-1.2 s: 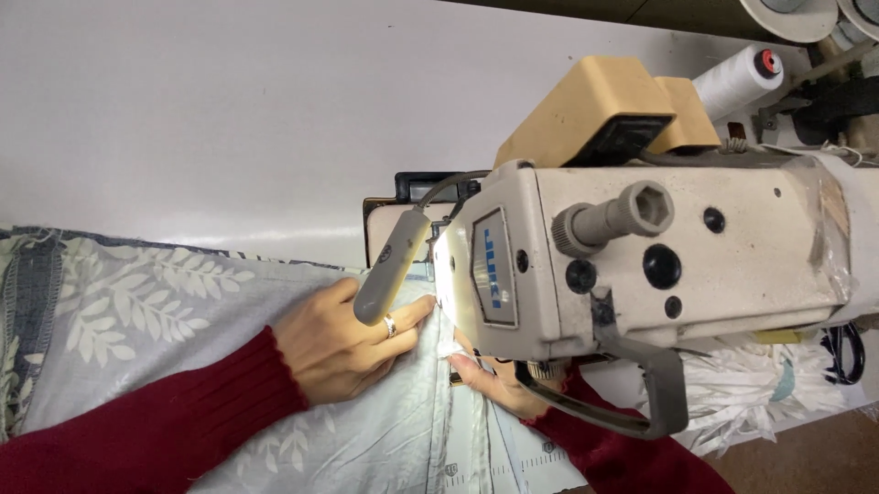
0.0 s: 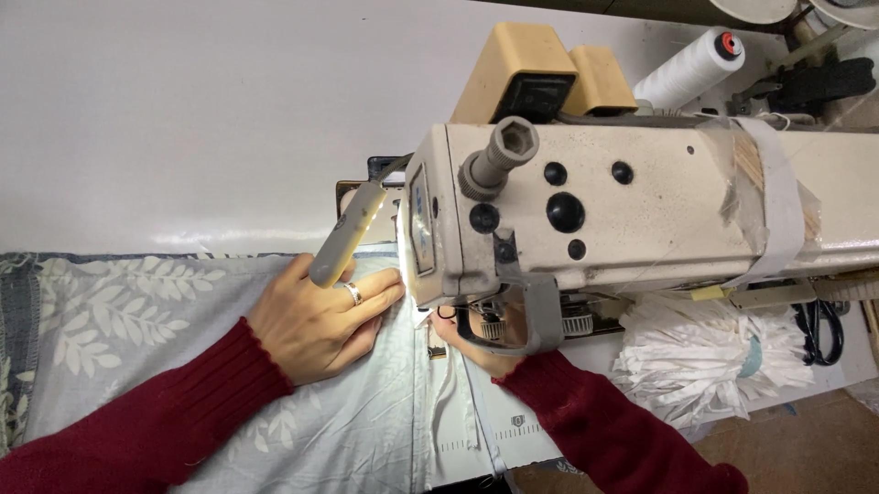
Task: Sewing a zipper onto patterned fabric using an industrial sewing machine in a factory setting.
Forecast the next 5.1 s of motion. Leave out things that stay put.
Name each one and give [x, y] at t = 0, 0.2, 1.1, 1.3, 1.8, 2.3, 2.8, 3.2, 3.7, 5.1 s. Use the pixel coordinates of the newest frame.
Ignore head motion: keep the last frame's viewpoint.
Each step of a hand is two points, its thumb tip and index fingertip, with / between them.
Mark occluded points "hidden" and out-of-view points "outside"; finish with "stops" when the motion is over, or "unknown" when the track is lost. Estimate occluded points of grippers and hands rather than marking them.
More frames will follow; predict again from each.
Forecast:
grey-blue leaf-patterned fabric: [227, 364] [223, 366] [333, 389] [333, 392] outside outside outside outside outside outside
black scissors: [819, 324] [819, 324] [819, 324] [819, 324] [867, 376] outside outside outside outside hidden
long white zipper tape: [479, 412] [480, 408] [493, 436] [493, 436] [493, 436] outside outside outside outside hidden
left hand: [373, 317]/[396, 293] [374, 310]/[393, 287] [405, 209]/[416, 223] [401, 299]/[392, 297] [456, 470]/[465, 457] outside outside outside outside outside/[257, 492]
right hand: [424, 300]/[446, 267] [422, 288]/[440, 249] [590, 415]/[581, 397] [843, 366]/[856, 354] [836, 384]/[865, 353] outside outside [845, 435]/[868, 435] outside unknown

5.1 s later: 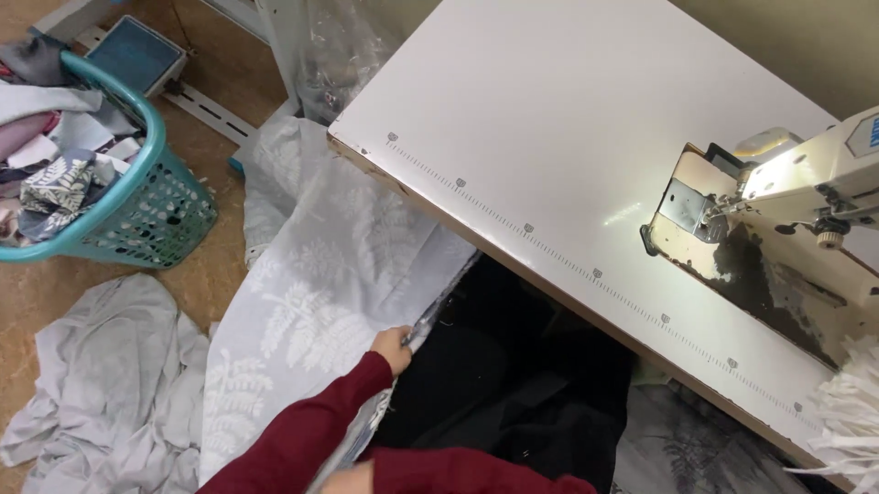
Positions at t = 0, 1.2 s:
grey-blue leaf-patterned fabric: [323, 302] [335, 289]
left hand: [410, 349]/[415, 332] [303, 299]/[311, 289]

